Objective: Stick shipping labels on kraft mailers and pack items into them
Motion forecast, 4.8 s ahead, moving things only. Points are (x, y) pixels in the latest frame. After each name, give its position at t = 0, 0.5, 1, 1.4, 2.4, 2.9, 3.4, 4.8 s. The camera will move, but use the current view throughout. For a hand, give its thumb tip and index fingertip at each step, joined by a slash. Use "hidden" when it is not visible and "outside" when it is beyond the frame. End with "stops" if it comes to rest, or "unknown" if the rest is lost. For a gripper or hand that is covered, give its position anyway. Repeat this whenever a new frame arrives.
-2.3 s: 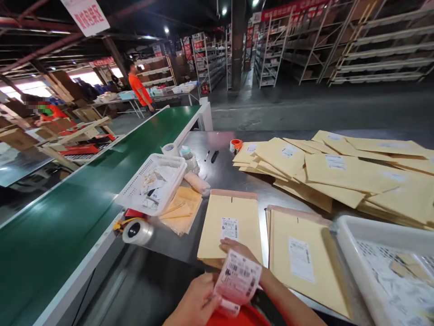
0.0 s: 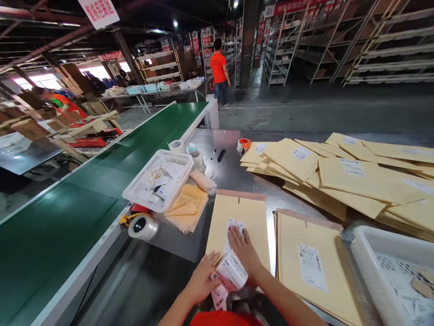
strip of shipping labels: (228, 276) (240, 281) (251, 275) (242, 270) (227, 260) (248, 303) (243, 271) (236, 275)
kraft mailer: (239, 231) (263, 202) (321, 266) (317, 265) (317, 265) (317, 265) hidden hidden
kraft mailer: hidden (240, 232) (240, 232) (240, 232) (240, 232) (245, 228) (315, 261) (314, 263)
left hand: (225, 280)/(229, 268) (230, 292)/(239, 285) (250, 292)/(254, 287) (239, 277)/(234, 254) (222, 276)/(227, 257) (233, 298)/(242, 295) (242, 285)/(244, 272) (237, 289)/(242, 292)
right hand: (234, 245)/(228, 230) (280, 236)/(268, 222) (286, 272)/(283, 263) (247, 257)/(242, 257) (232, 235)/(231, 219) (256, 249)/(246, 237) (300, 286)/(295, 277) (243, 216)/(240, 220)

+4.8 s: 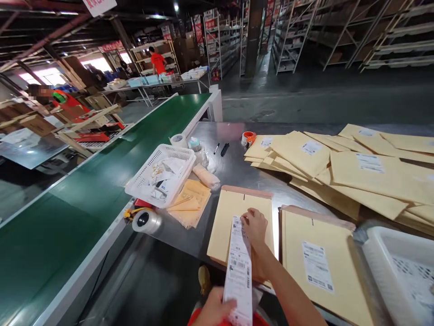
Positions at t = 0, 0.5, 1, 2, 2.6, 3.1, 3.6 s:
strip of shipping labels: (239, 274) (228, 262) (229, 272) (253, 291) (238, 269) (225, 281) (231, 284)
kraft mailer: (242, 228) (242, 228) (266, 240) (325, 268) stops
left hand: (240, 290)/(245, 292) (218, 268)/(224, 255) (223, 283)/(232, 277) (250, 299)/(255, 290) (239, 276)/(241, 279) (225, 268)/(227, 262) (231, 293)/(239, 290)
right hand: (246, 215)/(243, 218) (237, 235)/(234, 221) unknown

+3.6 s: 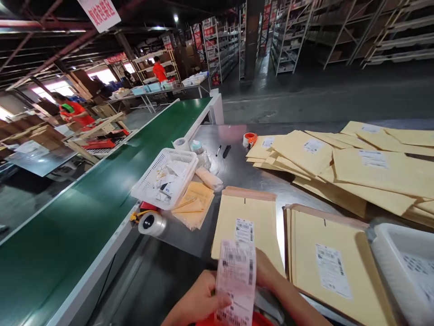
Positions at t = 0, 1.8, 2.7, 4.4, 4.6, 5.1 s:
strip of shipping labels: (236, 281) (244, 291) (227, 261) (245, 271) (238, 306) (239, 269)
kraft mailer: (247, 230) (331, 265) (331, 265) hidden hidden hidden
kraft mailer: hidden (246, 230) (249, 229) (331, 268) stops
left hand: (236, 289)/(244, 288) (243, 315)/(251, 322) (226, 271)/(234, 269) unknown
right hand: (241, 258)/(231, 242) (246, 215)/(245, 217) (237, 253)/(231, 246) (248, 216)/(247, 221) (248, 217)/(246, 216) (243, 237)/(243, 222)

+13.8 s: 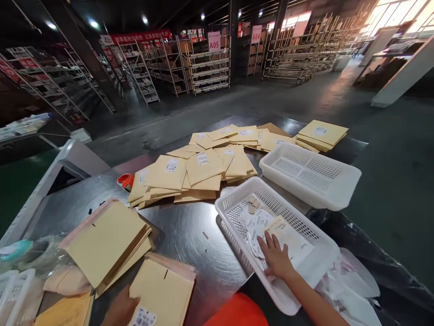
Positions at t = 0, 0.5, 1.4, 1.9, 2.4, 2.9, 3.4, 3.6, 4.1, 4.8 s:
stack of labeled kraft mailers: hidden (157, 301) outside stops
bunch of flat white packets: (277, 241) (273, 234) (261, 233) (200, 304) (179, 295) (189, 288) (207, 276) (210, 282) (210, 286) (213, 286)
round brown item in clear bag: hidden hidden hidden (263, 255) (267, 250) (267, 245) stops
right hand: (273, 275)/(258, 239) (273, 255)/(262, 234) (278, 221)/(275, 220) (222, 270)/(218, 276) (264, 246)/(262, 238) (232, 257)/(224, 238) (229, 269)/(227, 257) (229, 275)/(231, 262) (229, 267)/(227, 273) (240, 266)/(231, 260)

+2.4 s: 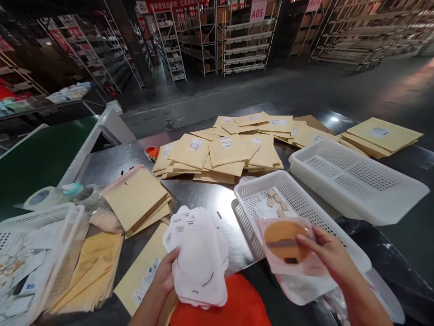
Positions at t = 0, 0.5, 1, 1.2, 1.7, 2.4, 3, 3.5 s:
bunch of flat white packets: (198, 256) (208, 253) (222, 249) (224, 254) (224, 257) (226, 258) (228, 261) (225, 262)
left hand: (185, 248)/(190, 247) (190, 246)/(192, 232) (214, 255)/(212, 239) (216, 260)/(213, 241) (213, 256)/(213, 248) (213, 251)/(216, 253) stops
right hand: (288, 238)/(284, 230) (250, 239)/(242, 221) (242, 249)/(240, 239) (240, 254)/(244, 244) (243, 247)/(239, 252) (252, 249)/(243, 242) (248, 257)/(247, 254) (241, 271)/(230, 263)

